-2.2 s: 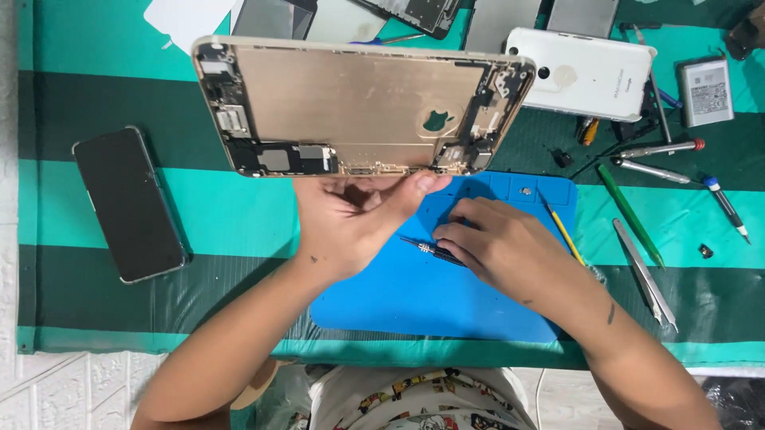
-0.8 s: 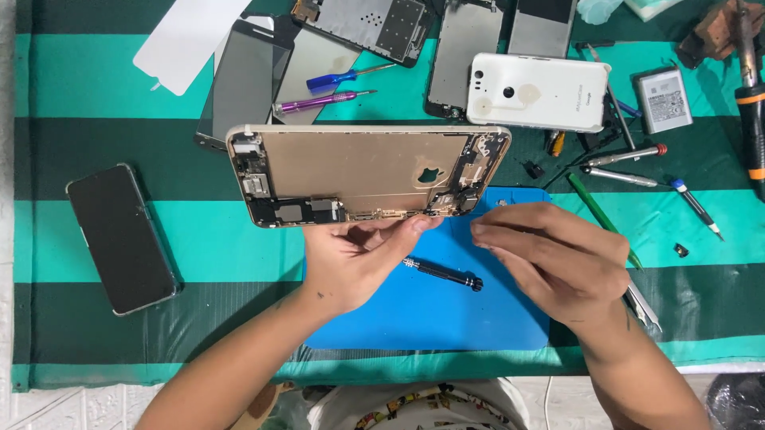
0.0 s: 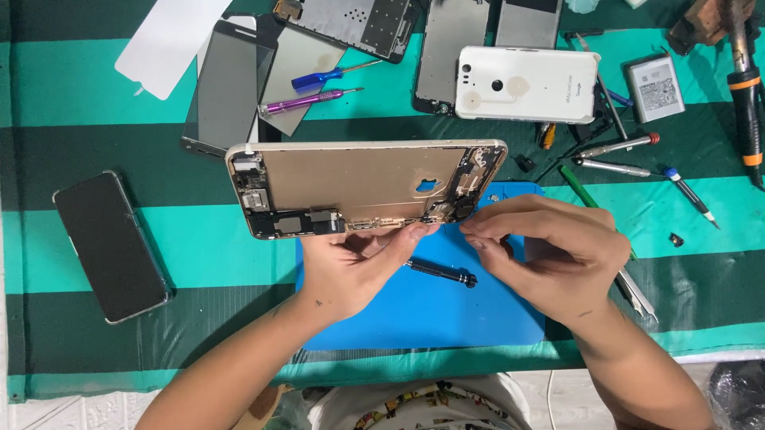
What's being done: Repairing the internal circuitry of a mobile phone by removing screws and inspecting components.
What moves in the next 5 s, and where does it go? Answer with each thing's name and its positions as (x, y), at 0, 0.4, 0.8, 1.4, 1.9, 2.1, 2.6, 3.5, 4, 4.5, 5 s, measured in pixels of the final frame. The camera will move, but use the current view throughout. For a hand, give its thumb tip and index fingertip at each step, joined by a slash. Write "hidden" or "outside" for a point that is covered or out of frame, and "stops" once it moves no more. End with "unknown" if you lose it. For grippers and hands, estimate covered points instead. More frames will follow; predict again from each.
gold iPhone rear housing: (365, 189) (367, 188) (369, 191) (377, 210) (382, 226) (377, 211) (373, 198) (379, 208) (379, 205) stops
left hand: (418, 245)/(419, 232) (419, 244)/(422, 225) (419, 245)/(423, 231) (428, 250)/(425, 223) (427, 258)/(424, 226) (429, 250)/(426, 225) (423, 251)/(425, 241) (429, 252)/(434, 231) (427, 254)/(431, 233) (428, 256)/(429, 234) (426, 250)/(431, 226)
right hand: (466, 242)/(480, 236) (467, 237)/(478, 231) (471, 238)/(474, 235) (461, 243)/(463, 233) (458, 252)/(462, 239) (464, 263)/(474, 255) (480, 240)/(486, 245) (472, 275)/(485, 270) (477, 252)/(486, 253) (487, 248)/(480, 246) (470, 268)/(478, 258)

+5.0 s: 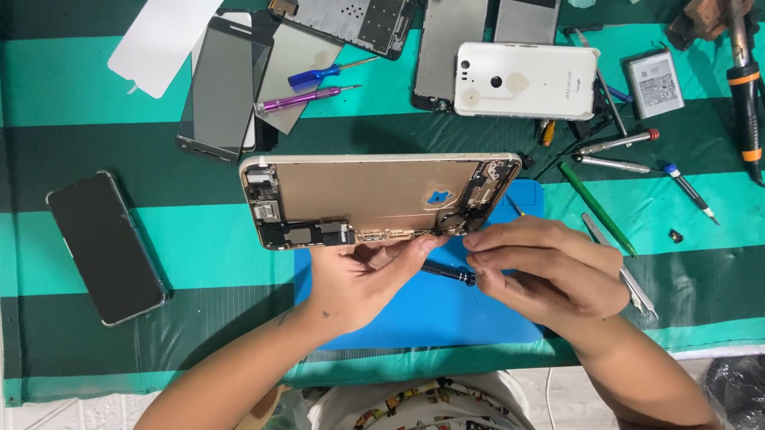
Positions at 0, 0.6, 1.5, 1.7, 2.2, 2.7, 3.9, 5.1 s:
gold iPhone rear housing: (378, 201) (379, 204) (376, 195) (375, 193) (378, 213) (383, 227) (398, 245) (392, 240)
tiny metal phone component: hidden hidden hidden hidden hidden (469, 278) (455, 244) (454, 241)
left hand: (427, 250)/(432, 225) (427, 254)/(430, 232) (425, 257)/(429, 237) (425, 257)/(429, 231) (432, 264)/(434, 243) (436, 274)/(441, 244) (438, 261)/(443, 228) (397, 276)/(438, 259)
right hand: (472, 268)/(480, 257) (477, 260)/(496, 256) (492, 245)/(500, 247) (502, 238)/(510, 242) (480, 270)/(496, 263) (474, 274)/(486, 265) (462, 242)/(471, 234) (465, 240)/(467, 228)

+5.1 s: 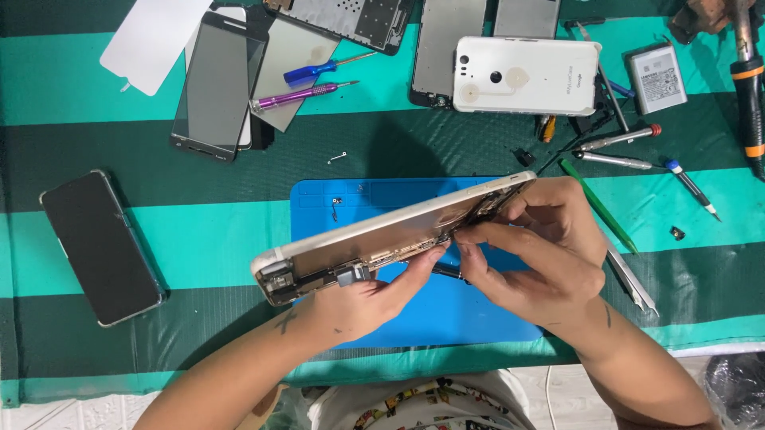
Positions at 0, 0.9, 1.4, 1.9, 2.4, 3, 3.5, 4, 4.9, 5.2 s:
gold iPhone rear housing: (391, 236) (377, 196) (367, 188) (369, 188) (365, 184) (364, 183) (362, 179) (357, 176) (352, 171) (347, 171)
left hand: (396, 274)/(437, 255) (432, 253)/(436, 242) (425, 251)/(432, 232) (427, 253)/(433, 233) (424, 249)/(428, 232) (423, 247)/(428, 230) (421, 244)/(427, 226) (418, 240)/(423, 223) (413, 236)/(420, 220) (412, 232)/(418, 223)
right hand: (464, 237)/(466, 225) (471, 226)/(470, 226) (494, 222)/(495, 227) (493, 222)/(497, 228) (494, 227)/(499, 233) (489, 226)/(497, 232) (485, 224)/(485, 224) (486, 221)/(498, 225) (487, 222)/(488, 221) (489, 223)/(483, 216)

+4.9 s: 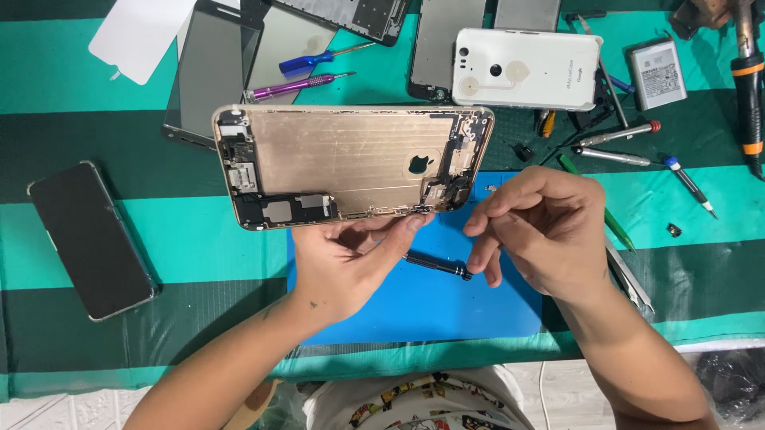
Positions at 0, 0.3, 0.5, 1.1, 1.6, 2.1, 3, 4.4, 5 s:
gold iPhone rear housing: (351, 166) (347, 166) (344, 164) (345, 155) (347, 159) (372, 199) (443, 287) (428, 243) (428, 242)
left hand: (414, 232)/(420, 216) (412, 228)/(418, 219) (411, 232)/(415, 215) (411, 230)/(414, 210) (412, 236)/(416, 235) (374, 243)/(418, 239) (423, 215)/(465, 183) (385, 186)/(441, 164) (383, 184)/(440, 164)
right hand: (488, 219)/(490, 217) (490, 220)/(485, 212) (492, 216)/(499, 214) (508, 208)/(507, 198) (508, 210)/(514, 209) (494, 209)/(494, 200) (473, 225)/(464, 225) (487, 197)/(489, 183) (492, 193)/(502, 183)

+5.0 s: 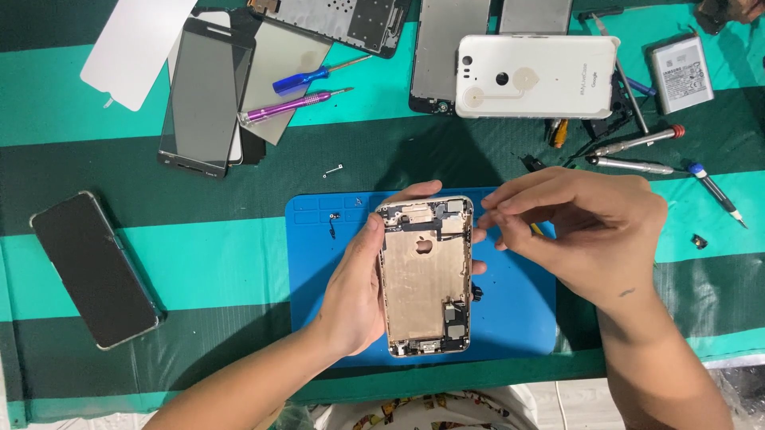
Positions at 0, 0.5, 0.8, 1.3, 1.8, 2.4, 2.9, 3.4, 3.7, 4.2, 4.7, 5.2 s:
left hand: (375, 218)/(438, 189) (376, 220)/(439, 191) (377, 221)/(440, 192) (379, 223)/(444, 196) (380, 225)/(444, 197) (382, 224)/(446, 197) (380, 222)/(444, 195) (377, 230)/(432, 176) (377, 241)/(434, 201) (356, 231)/(413, 221) (353, 234)/(433, 191) (361, 243)/(442, 206)
right hand: (493, 222)/(504, 212) (485, 239)/(504, 230) (489, 235)/(498, 237) (495, 231)/(496, 222) (495, 235)/(501, 220) (494, 229)/(500, 217) (490, 234)/(501, 230) (503, 208)/(515, 198) (510, 206)/(512, 202) (508, 223)/(517, 216) (477, 237)/(494, 232) (471, 238)/(483, 227)

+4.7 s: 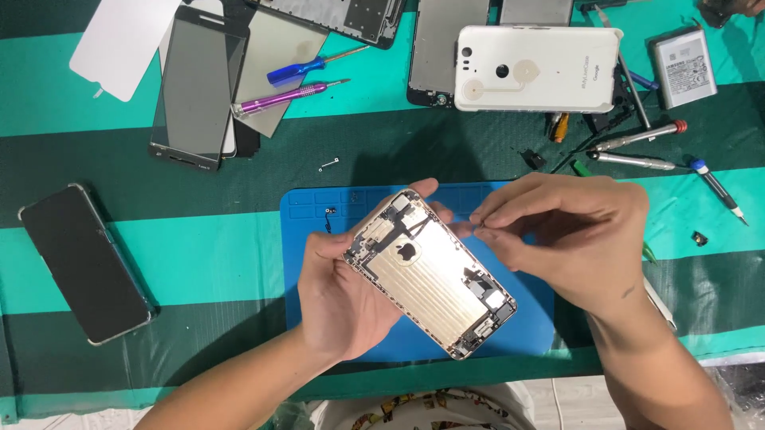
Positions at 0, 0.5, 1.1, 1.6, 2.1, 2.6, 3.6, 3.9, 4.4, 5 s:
gold iPhone rear housing: (429, 274) (434, 278) (433, 285) (433, 289) (434, 289) (433, 288) (432, 289) (432, 289) (434, 303) (427, 316)
tiny metal phone component: (480, 225) (474, 222) (473, 234) (465, 249) (466, 249) (464, 251) (487, 237) (487, 234) (484, 229) (479, 228)
left hand: (349, 231)/(430, 187) (357, 239)/(440, 202) (358, 241)/(447, 208) (361, 244)/(454, 215) (362, 244)/(457, 215) (361, 241)/(454, 216) (364, 246)/(456, 215) (367, 247)/(457, 212) (374, 247)/(448, 205) (376, 245)/(451, 211)
right hand: (475, 233)/(493, 229) (469, 235)/(482, 224) (472, 253)/(479, 231) (469, 266)/(471, 244) (469, 265)/(473, 243) (466, 265)/(472, 244) (488, 252)/(498, 235) (489, 250)/(499, 229) (487, 242)/(492, 228) (484, 238)/(489, 226)

